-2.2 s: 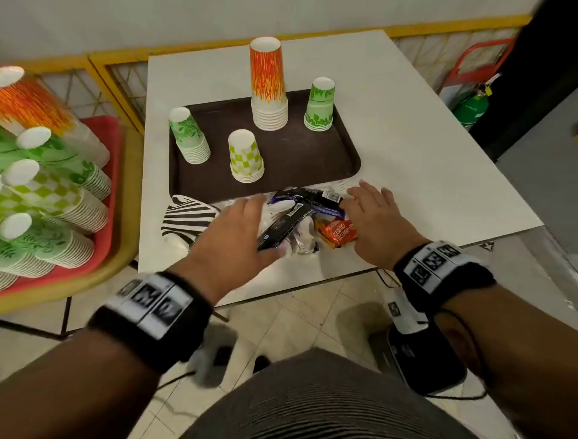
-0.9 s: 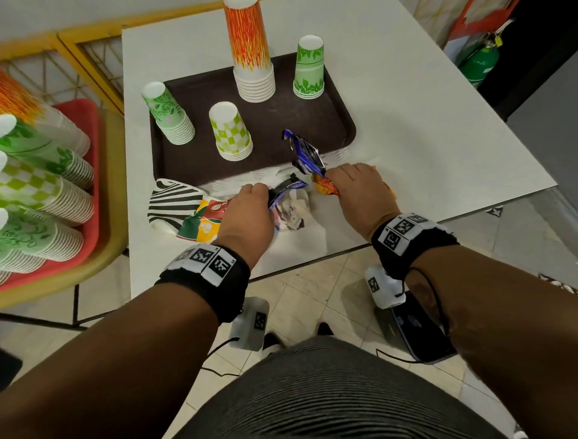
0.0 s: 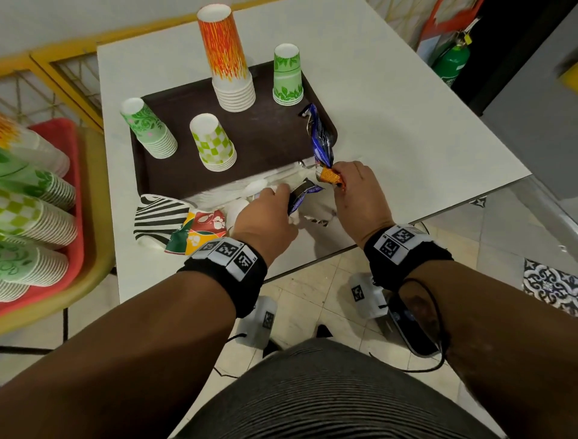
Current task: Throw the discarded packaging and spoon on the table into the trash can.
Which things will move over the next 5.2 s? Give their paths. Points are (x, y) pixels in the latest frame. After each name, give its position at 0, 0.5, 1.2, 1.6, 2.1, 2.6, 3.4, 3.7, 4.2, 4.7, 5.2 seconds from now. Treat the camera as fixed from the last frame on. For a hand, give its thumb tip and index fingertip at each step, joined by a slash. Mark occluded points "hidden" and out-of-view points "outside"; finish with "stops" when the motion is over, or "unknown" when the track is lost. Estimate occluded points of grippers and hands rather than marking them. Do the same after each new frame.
dark and crumpled silver wrappers: (305, 196) (306, 159) (515, 213) (481, 285) (430, 297) (390, 303) (390, 303) (390, 303) hidden hidden hidden
orange and blue snack wrappers: (326, 163) (347, 147) (534, 242) (461, 317) (415, 329) (400, 309) stops
flattened colorful and zebra-striped paper packaging: (181, 226) (181, 226) (181, 226) (181, 226) (181, 226) (181, 226) (181, 226) (181, 226) (181, 226) (181, 226) (206, 231)
left hand: (294, 222)/(286, 195) (315, 177)/(299, 159) (544, 244)/(531, 227) (518, 310)/(504, 309) (454, 316)/(442, 311) (441, 312)/(426, 306) (371, 314)/(372, 304) (327, 322)/(326, 306) (234, 374)/(226, 361) (186, 255)/(126, 204) (221, 249)/(191, 207)
right hand: (340, 187)/(333, 170) (349, 168)/(347, 162) (530, 244)/(539, 230) (501, 311)/(490, 310) (447, 326)/(441, 327) (444, 320)/(436, 324) (399, 314)/(400, 316) (379, 312)/(379, 307) (325, 312)/(311, 308) (229, 239)/(206, 187) (243, 235)/(230, 186)

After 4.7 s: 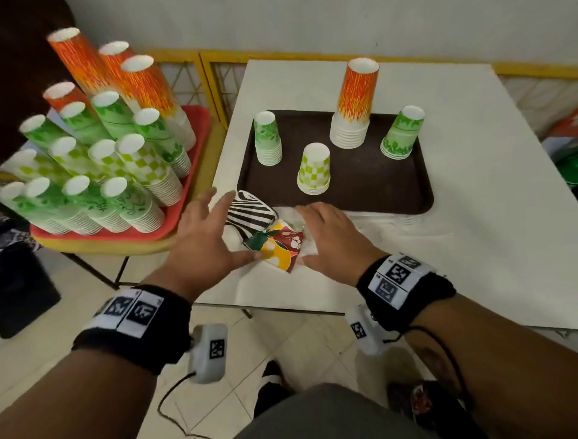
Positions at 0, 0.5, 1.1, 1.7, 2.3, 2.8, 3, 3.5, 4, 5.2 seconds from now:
flattened colorful and zebra-striped paper packaging: (266, 233) (279, 242) (277, 240) (273, 229) (267, 218) (281, 204) (324, 198) (506, 264) outside (429, 421)
bunch of white plastic spoons and forks: (312, 238) (312, 238) (302, 240) (299, 228) (303, 225) (324, 213) (359, 200) (534, 235) outside hidden
left hand: (261, 258)/(233, 196) (286, 265)/(274, 216) (277, 257)/(265, 223) (272, 243)/(263, 217) (276, 233)/(270, 201) (292, 220)/(286, 197) (330, 214)/(329, 192) (537, 297)/(521, 262) outside (460, 420)/(454, 399)
right hand: (299, 259)/(298, 207) (309, 260)/(315, 212) (310, 246)/(306, 225) (308, 234)/(298, 214) (320, 235)/(308, 208) (332, 235)/(337, 220) (361, 231)/(370, 228) (513, 291)/(503, 287) outside outside

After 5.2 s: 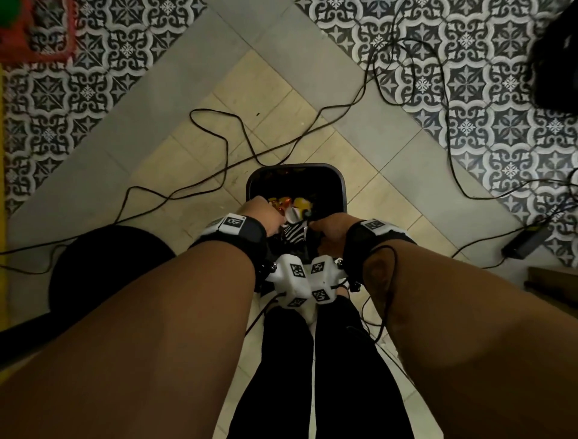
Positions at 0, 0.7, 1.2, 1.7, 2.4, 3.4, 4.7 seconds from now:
white plastic spoons: hidden outside outside outside outside outside (285, 213)
white plastic forks: outside outside outside outside outside outside (329, 210)
left hand: (284, 217)/(264, 210) outside unknown
right hand: (308, 227)/(311, 230) (188, 360)/(203, 329) unknown

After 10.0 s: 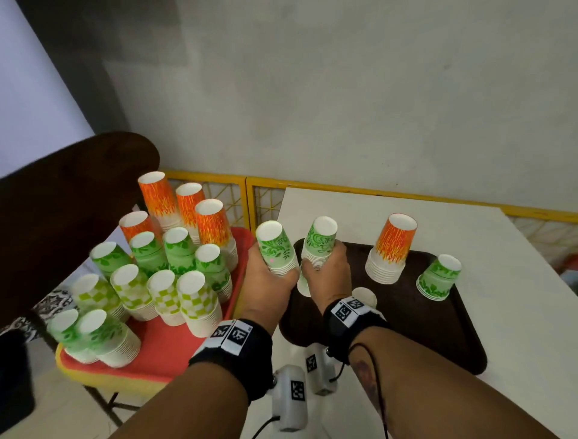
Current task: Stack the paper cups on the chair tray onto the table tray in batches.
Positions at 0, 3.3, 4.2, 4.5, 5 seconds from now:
stack of green leaf-patterned cups: (320, 241) (303, 255) stops
stack of green leaf-patterned cups: (276, 247) (302, 232) stops
stack of green leaf-patterned cups: (108, 338) (124, 326) (142, 325) (144, 308) (280, 223)
stack of green leaf-patterned cups: (70, 335) (70, 335) (100, 334) (89, 319) (214, 241)
left hand: (299, 268)/(277, 250) outside (122, 346)/(97, 327) (108, 332)/(89, 318) (232, 257)/(210, 246)
right hand: (303, 261)/(326, 244) (86, 362)/(114, 335) (103, 360)/(124, 334) (103, 344)/(134, 315) (253, 254)/(279, 224)

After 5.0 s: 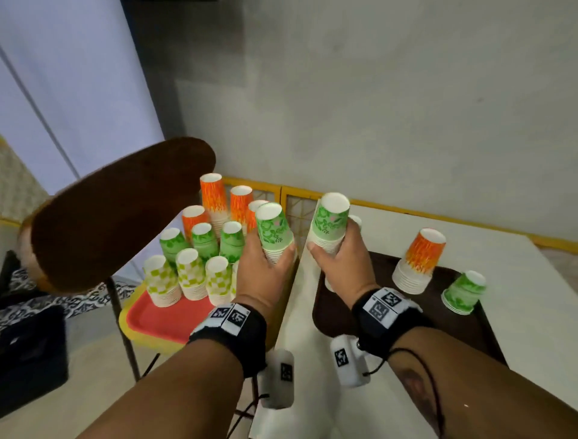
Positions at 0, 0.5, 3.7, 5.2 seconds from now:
stack of green leaf-patterned cups: (329, 223) (358, 201) (355, 211) (355, 211)
stack of green leaf-patterned cups: (275, 232) (301, 207) (366, 187) (366, 187)
stack of lime checkered cups: (244, 283) (244, 283) hidden (255, 302)
stack of lime checkered cups: (219, 280) (219, 280) (219, 280) (218, 294)
left hand: (292, 244)/(274, 234) (321, 220)/(306, 209) unknown
right hand: (309, 244)/(331, 222) (339, 219)/(360, 205) unknown

